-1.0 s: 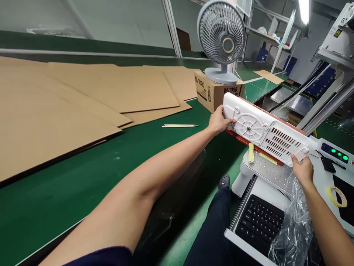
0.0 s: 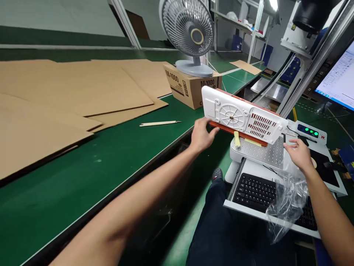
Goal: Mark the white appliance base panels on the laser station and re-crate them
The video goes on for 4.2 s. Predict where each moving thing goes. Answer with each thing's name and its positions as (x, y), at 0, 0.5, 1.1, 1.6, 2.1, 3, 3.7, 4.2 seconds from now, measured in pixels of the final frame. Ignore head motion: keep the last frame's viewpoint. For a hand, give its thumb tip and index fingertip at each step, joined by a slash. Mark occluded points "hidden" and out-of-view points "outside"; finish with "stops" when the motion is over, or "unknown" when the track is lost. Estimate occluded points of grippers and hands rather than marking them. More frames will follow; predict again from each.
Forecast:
clear plastic bag: (287, 201) outside outside outside outside (294, 252) (287, 247) (307, 228)
left hand: (219, 129)/(213, 120) (283, 213)/(280, 201) outside/(313, 235) outside (270, 264)/(263, 256) outside/(270, 214) (287, 264)/(291, 249) (247, 198)/(242, 203)
right hand: (285, 144)/(289, 142) outside outside outside/(299, 250) (286, 250)/(286, 242) (298, 253)/(299, 231) (283, 253)/(281, 223) (306, 219)/(310, 209)

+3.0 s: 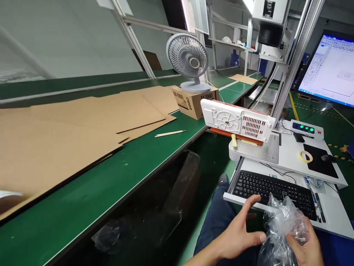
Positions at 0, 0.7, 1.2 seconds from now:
clear plastic bag: (283, 231) (275, 225) (298, 212)
left hand: (264, 243)/(260, 198) (272, 237)/(278, 225) (236, 183)/(234, 190)
right hand: (285, 229)/(290, 214) (269, 228)/(272, 208) (295, 202)/(302, 196)

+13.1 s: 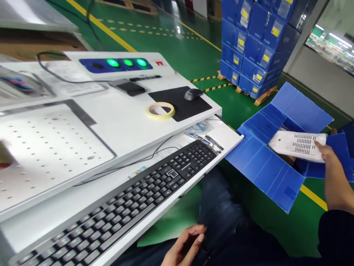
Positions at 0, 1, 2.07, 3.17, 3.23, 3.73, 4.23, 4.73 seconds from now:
white appliance base panel: hidden (172, 227) (178, 221) outside outside outside hidden hidden
clear plastic bag: hidden (174, 230) (203, 217) outside outside outside outside outside

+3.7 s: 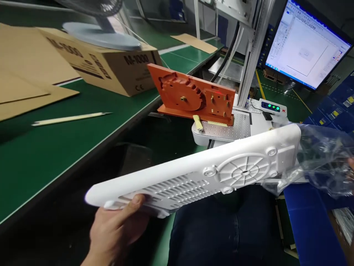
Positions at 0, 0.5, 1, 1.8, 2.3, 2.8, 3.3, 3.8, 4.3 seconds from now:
white appliance base panel: (213, 174) (238, 93) (277, 103) (259, 172) (236, 174) (207, 170) (165, 106) (184, 89) (187, 88)
clear plastic bag: (289, 192) (325, 189) (283, 223) (327, 202) (306, 208) (289, 166) (255, 168) (249, 157) (247, 157)
left hand: (142, 189)/(146, 180) (190, 165)/(205, 153) (235, 168)/(233, 160) (205, 171)/(184, 164) (156, 170)/(127, 176) (127, 169)/(99, 178) (120, 112)/(87, 103) (146, 86)/(127, 74) (149, 83)/(131, 72)

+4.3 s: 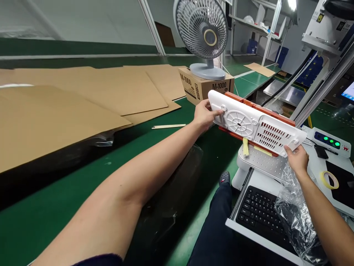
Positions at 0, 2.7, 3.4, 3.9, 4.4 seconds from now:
white appliance base panel: (257, 126) (266, 136) stops
clear plastic bag: (296, 218) outside outside outside outside
left hand: (225, 112)/(217, 102) outside outside/(257, 264) outside outside
right hand: (285, 146)/(290, 147) outside outside outside outside

